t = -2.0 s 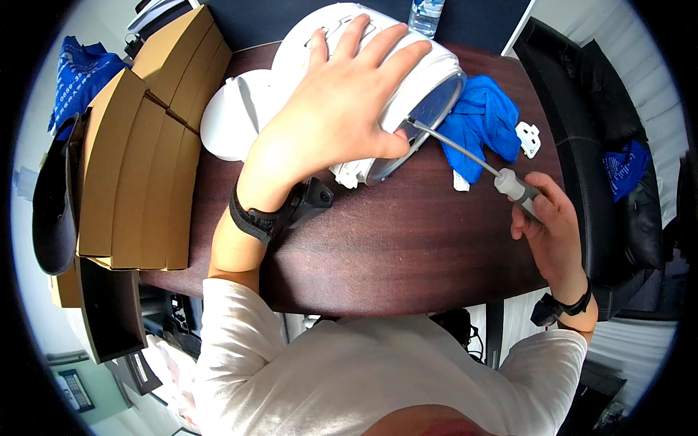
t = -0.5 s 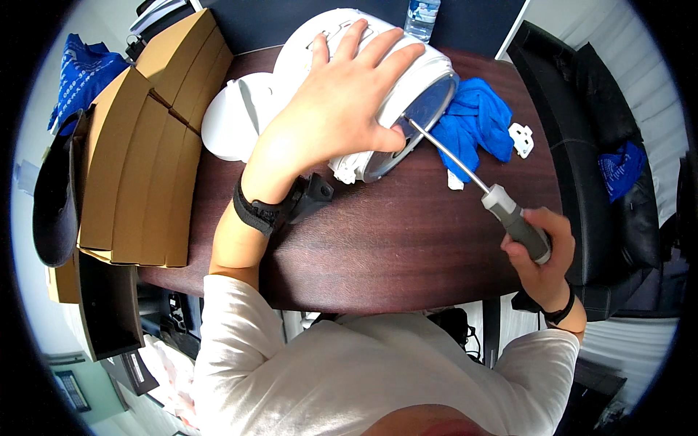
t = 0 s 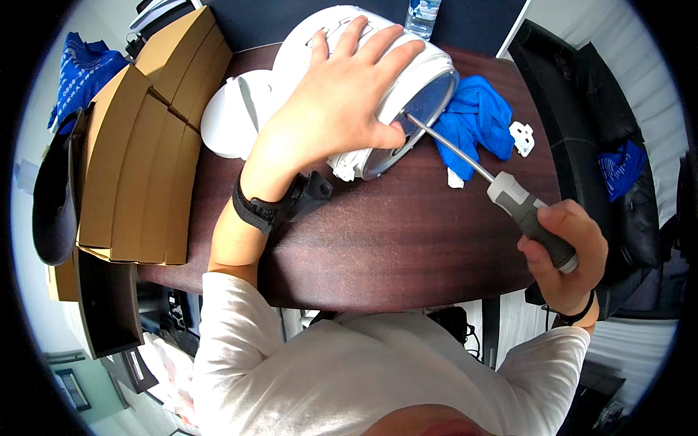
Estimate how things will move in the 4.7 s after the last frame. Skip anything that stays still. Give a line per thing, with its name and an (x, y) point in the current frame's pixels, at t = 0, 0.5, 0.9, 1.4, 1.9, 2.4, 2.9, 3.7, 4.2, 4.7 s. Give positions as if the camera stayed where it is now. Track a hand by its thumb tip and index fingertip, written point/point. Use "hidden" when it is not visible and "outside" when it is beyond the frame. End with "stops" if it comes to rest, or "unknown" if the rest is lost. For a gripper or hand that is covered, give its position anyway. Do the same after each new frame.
screwdriver with grey and white handle: (498, 185) (492, 186) (492, 182) (491, 184) (491, 186) (485, 191) (498, 174) (496, 158) (510, 150) (509, 153)
left hand: (383, 115)/(419, 42) (389, 109)/(418, 37) (394, 107)/(418, 35) (396, 102)/(420, 35) unknown
right hand: (506, 256)/(531, 217) (503, 243)/(513, 203) (525, 248)/(515, 199) (507, 245)/(502, 216) (511, 277)/(514, 208) (500, 249)/(500, 234) (540, 215)/(535, 185) (510, 191)/(508, 168) (529, 178)/(538, 147) (533, 180)/(544, 156)

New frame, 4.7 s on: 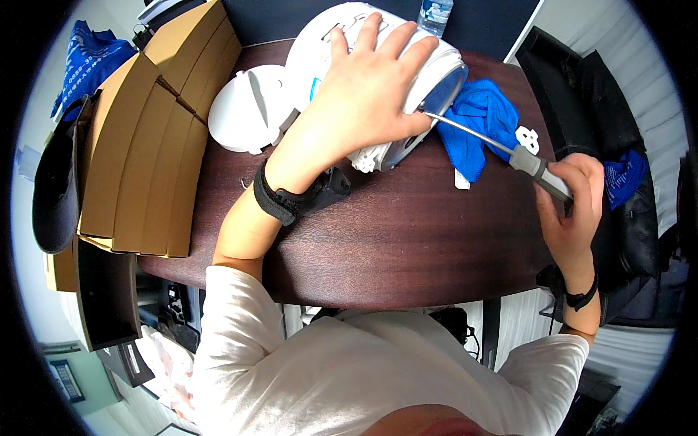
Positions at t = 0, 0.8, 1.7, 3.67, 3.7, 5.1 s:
screwdriver with grey and white handle: (517, 156) (454, 100) (441, 93) (442, 93) (443, 93) (428, 93)
right hand: (539, 183)/(551, 160) (436, 121)/(444, 120) (420, 114)/(435, 109) (421, 114)/(432, 105) (420, 114)/(432, 104) (421, 111)/(433, 98)

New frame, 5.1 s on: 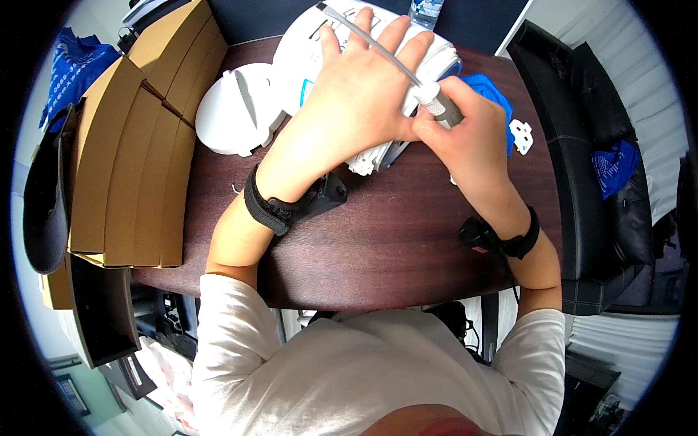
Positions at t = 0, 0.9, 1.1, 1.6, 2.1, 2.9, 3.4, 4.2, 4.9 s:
screwdriver with grey and white handle: (425, 89) (437, 89) (435, 91) (522, 101) (528, 131) (523, 143) (478, 181) (468, 176) (468, 181)
white rice cooker: (366, 83) (366, 82) (365, 82) (368, 84) (378, 83) (380, 83) (369, 94) (357, 94) (359, 93)
left hand: (412, 108)/(436, 35) (415, 109)/(435, 35) (415, 109)/(433, 33) (399, 109)/(430, 35) (392, 106)/(427, 35) (378, 114)/(412, 38) (370, 113)/(402, 47) (371, 123)/(404, 54) (371, 125)/(406, 54)
right hand: (419, 109)/(430, 95) (418, 106)/(434, 108) (420, 107)/(436, 105) (504, 109)/(502, 109) (523, 142)/(526, 142) (523, 159)/(511, 154) (489, 188)/(462, 199) (479, 181)/(452, 197) (479, 186)/(453, 201)

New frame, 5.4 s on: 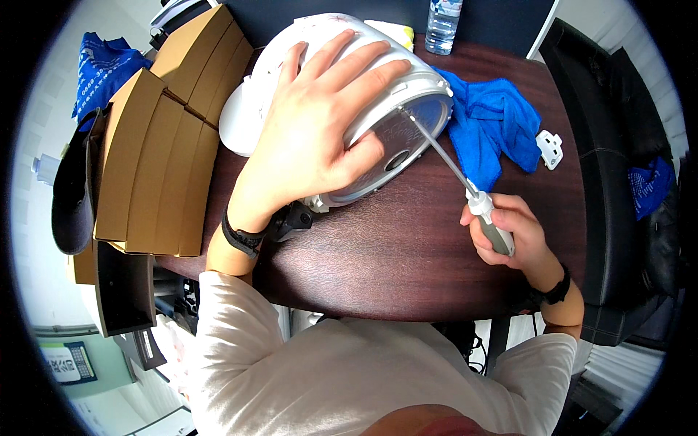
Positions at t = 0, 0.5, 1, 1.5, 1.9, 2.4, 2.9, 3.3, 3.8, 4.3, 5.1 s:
screwdriver with grey and white handle: (479, 201) (482, 197) (500, 182) (520, 173) (520, 164) (536, 127) (521, 151) (501, 178) (479, 196) (471, 199) (484, 182)
white rice cooker: (348, 108) (347, 108) (345, 110) (338, 111) (340, 111) (341, 111) (336, 109) stops
right hand: (492, 208)/(462, 222) (495, 204)/(464, 219) (510, 190)/(489, 206) (515, 194)/(530, 166) (525, 173)/(522, 185) (542, 141)/(542, 132) (524, 169)/(534, 151) (508, 200)/(504, 185) (476, 223)/(477, 203) (468, 228)/(471, 206) (478, 208)/(494, 178)

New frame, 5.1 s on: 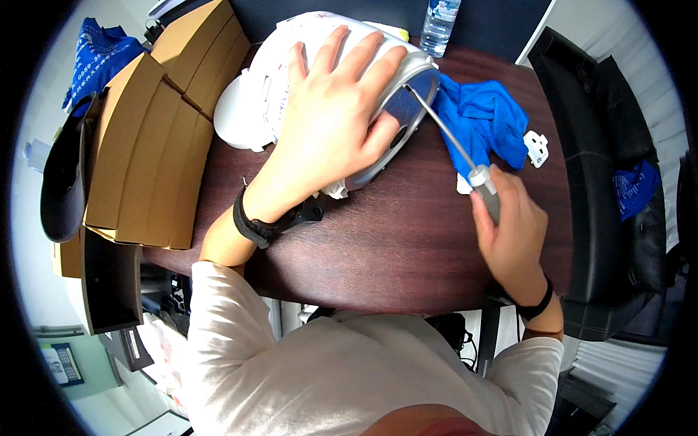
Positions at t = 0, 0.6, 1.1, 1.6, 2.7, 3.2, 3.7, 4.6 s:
screwdriver with grey and white handle: (478, 173) (493, 137) (478, 161) (515, 107) (492, 146) (508, 125) (481, 160) (480, 166)
right hand: (472, 198)/(487, 170) (503, 155)/(498, 133) (485, 174)/(465, 171) (527, 119)/(519, 87) (500, 164)/(496, 140) (514, 143)/(513, 112) (487, 174)/(473, 171) (486, 178)/(472, 180)

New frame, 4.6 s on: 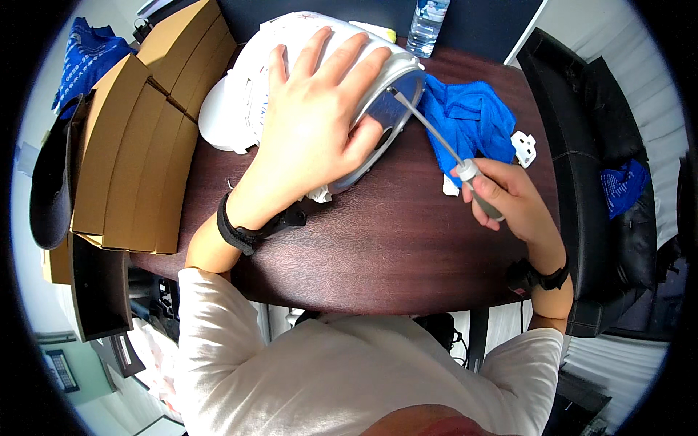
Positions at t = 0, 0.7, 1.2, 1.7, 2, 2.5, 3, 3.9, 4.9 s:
screwdriver with grey and white handle: (466, 168) (489, 132) (478, 143) (477, 140) (467, 166) (498, 121) (470, 168) (465, 170) (462, 176)
right hand: (472, 180)/(458, 182) (494, 149)/(492, 124) (480, 162)/(479, 136) (483, 157)/(480, 133) (471, 179)/(456, 176) (504, 138)/(505, 108) (475, 180)/(456, 175) (466, 187)/(463, 168) (469, 182)/(443, 184)

